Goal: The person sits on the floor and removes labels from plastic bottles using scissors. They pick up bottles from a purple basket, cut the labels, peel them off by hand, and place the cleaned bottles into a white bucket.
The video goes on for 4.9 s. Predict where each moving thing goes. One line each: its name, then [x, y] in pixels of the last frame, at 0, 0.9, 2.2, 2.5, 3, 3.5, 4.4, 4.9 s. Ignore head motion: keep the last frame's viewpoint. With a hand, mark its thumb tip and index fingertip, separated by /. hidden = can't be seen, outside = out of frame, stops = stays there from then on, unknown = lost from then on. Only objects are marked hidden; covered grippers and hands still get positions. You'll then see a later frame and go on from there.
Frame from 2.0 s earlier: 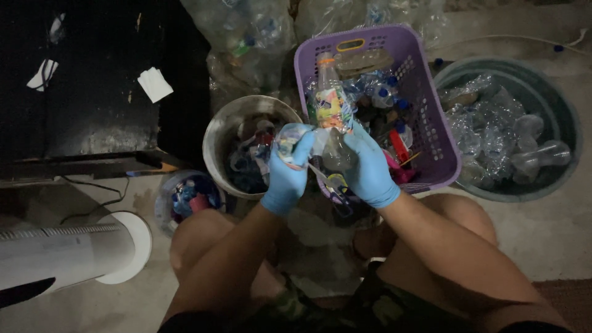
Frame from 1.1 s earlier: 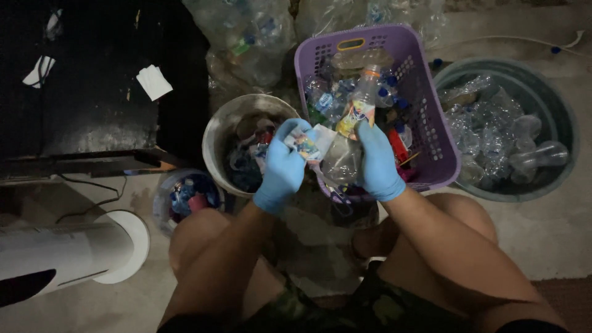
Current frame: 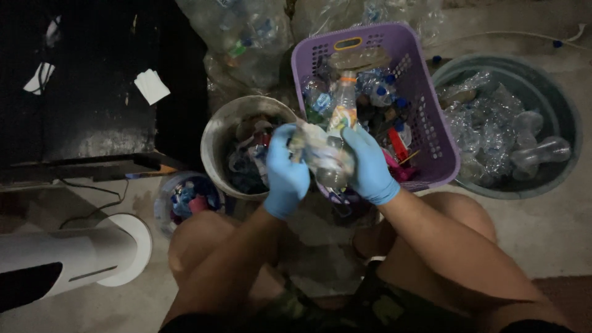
clear bottle with orange neck ring: [339, 130] [327, 132] [328, 121] [327, 124] [328, 128] [325, 135] [322, 130] [318, 128]
colourful printed bottle label: [324, 148] [326, 160] [332, 154] [317, 153] [323, 161] [299, 166] [298, 168] [310, 163]
left hand: [310, 141]/[301, 130] [314, 151]/[319, 135] [310, 134]/[305, 134] [296, 133]/[301, 132] [299, 131]/[302, 133] [289, 133]/[300, 124] [276, 139]/[291, 116] [302, 136]/[294, 126]
right hand: [331, 129]/[329, 119] [329, 125]/[328, 111] [339, 129]/[342, 109] [339, 128]/[335, 107] [335, 129]/[342, 103] [317, 161]/[326, 114] [325, 149]/[320, 132] [311, 152]/[332, 99]

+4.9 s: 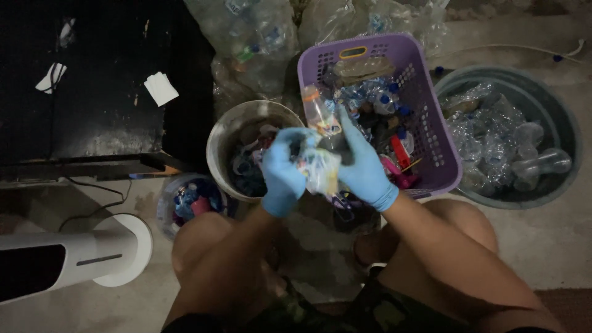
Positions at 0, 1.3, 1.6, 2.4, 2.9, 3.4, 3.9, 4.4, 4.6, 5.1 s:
clear bottle with orange neck ring: [327, 132] [331, 135] [329, 137] [334, 134] [334, 137] [358, 118] [354, 125] [335, 142] [317, 155] [330, 150]
colourful printed bottle label: [317, 166] [313, 166] [303, 164] [305, 144] [289, 134] [272, 126] [245, 116] [270, 141] [266, 145] [256, 154]
left hand: [310, 140]/[303, 130] [313, 138]/[304, 134] [329, 145]/[304, 129] [298, 134]/[293, 127] [272, 126]/[277, 119] [259, 109]/[259, 100] [230, 115]/[233, 97] [273, 136]/[269, 130] [291, 102]/[316, 106] [339, 116]/[347, 110]
right hand: [318, 156]/[341, 105] [325, 152]/[351, 108] [320, 165]/[329, 126] [315, 165]/[346, 103] [331, 154]/[326, 133] [347, 122]/[354, 111] [347, 134]/[352, 114] [337, 162]/[335, 148] [321, 173]/[317, 162] [341, 180]/[316, 181]

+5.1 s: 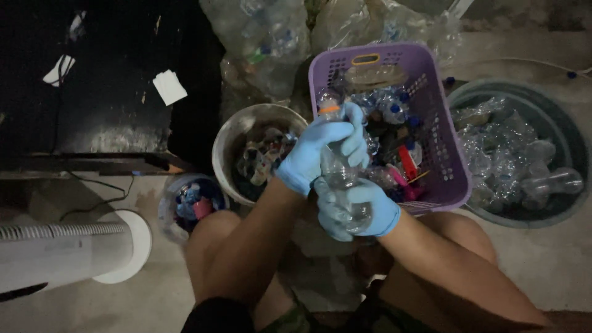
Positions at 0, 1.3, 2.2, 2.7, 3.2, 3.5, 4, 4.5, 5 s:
clear bottle with orange neck ring: [340, 162] [320, 160] [498, 138] [507, 131] hidden hidden hidden hidden hidden
small crumpled clear plastic container: hidden hidden [401, 109] [401, 109] [401, 109] [391, 114] [395, 122] [436, 68] [518, 135]
left hand: [353, 128]/[361, 123] [319, 138]/[319, 137] [331, 147]/[309, 125] [328, 151]/[313, 125] [322, 150]/[316, 131] [324, 147]/[319, 131] [324, 146]/[319, 132] stops
right hand: [350, 193]/[324, 193] [322, 168]/[330, 157] [470, 137]/[482, 144] [508, 133]/[521, 135] [404, 110]/[412, 94] [389, 125]/[392, 123] [400, 107]/[394, 107] [449, 83]/[448, 72] [517, 138]/[528, 136]

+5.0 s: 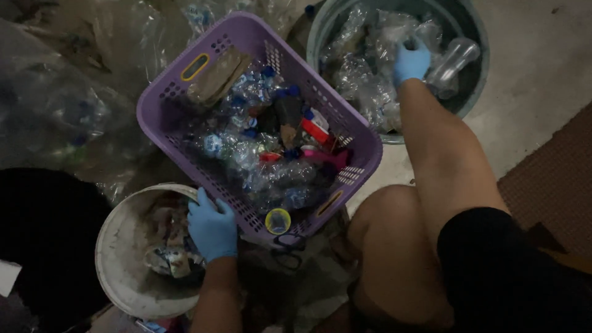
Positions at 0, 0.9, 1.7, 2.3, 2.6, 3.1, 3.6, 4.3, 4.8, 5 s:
clear uncapped bluish bottle: [289, 173] [289, 173] [283, 165] [191, 217] [182, 269] [145, 294] [172, 250] [192, 228] [160, 280] [175, 248]
left hand: [217, 203]/[199, 189] [217, 199]/[200, 187] [217, 198]/[203, 188] [207, 200]/[181, 196] [84, 238]/[102, 183] [78, 244]/[76, 235] [112, 207]/[121, 204] [154, 204]/[138, 210] [85, 254]/[97, 229] [123, 222]/[122, 208]
right hand: [399, 43]/[408, 32] [286, 126]/[283, 113] [301, 165]/[304, 149] [244, 252]/[240, 169] [201, 314]/[194, 277] [182, 263]/[147, 311] [194, 254]/[184, 265] [206, 236]/[211, 222] [195, 269]/[190, 284] [197, 253]/[195, 244]

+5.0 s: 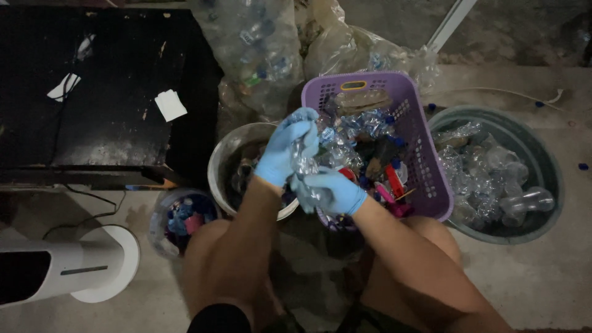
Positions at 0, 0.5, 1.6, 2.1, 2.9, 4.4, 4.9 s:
clear uncapped bluish bottle: [305, 165] [300, 165] [441, 121] [475, 153] [475, 158] hidden hidden
clear water bottle with blue label: hidden hidden hidden hidden hidden [387, 156] [337, 182]
blue bottle cap: hidden hidden hidden hidden hidden [403, 134] [367, 162]
left hand: [307, 125]/[314, 117] [299, 138]/[300, 139] [317, 165]/[295, 141] [318, 164]/[300, 138] [324, 165]/[306, 141] [330, 163]/[310, 146] [314, 136]/[315, 130]
right hand: [303, 181]/[299, 178] [295, 177]/[306, 175] [441, 132]/[442, 131] [472, 159]/[470, 167] [473, 162]/[478, 161] [398, 141]/[404, 138] [359, 169]/[363, 156]

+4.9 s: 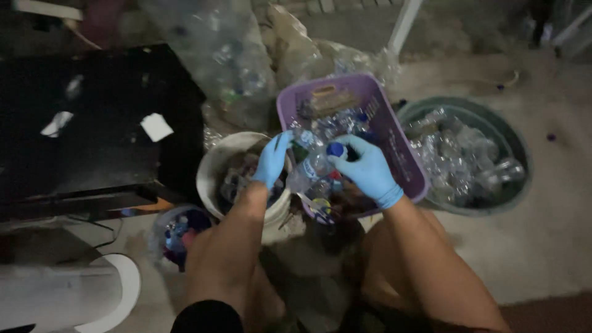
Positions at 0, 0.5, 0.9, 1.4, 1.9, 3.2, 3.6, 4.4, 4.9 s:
clear water bottle with blue label: [313, 170] [275, 149] [286, 154] [281, 152] [286, 146] [289, 148] [286, 150] [293, 153] [297, 133]
blue bottle cap: [336, 149] [274, 105] [259, 114] [257, 122] [259, 116] [127, 189] hidden hidden hidden
left hand: [290, 136]/[291, 132] [292, 138]/[275, 114] [272, 120]/[264, 107] [255, 121]/[259, 114] [260, 120]/[256, 106] [137, 194]/[130, 179] [155, 223]/[152, 209] [302, 142]/[291, 125] [302, 113]/[298, 112]
right hand: [330, 155]/[332, 144] [299, 142]/[301, 118] [279, 177]/[277, 155] [279, 176]/[278, 157] [282, 169]/[284, 149] [290, 170]/[292, 152] [286, 171]/[293, 155] [283, 174]/[293, 156] [325, 216]/[334, 205]

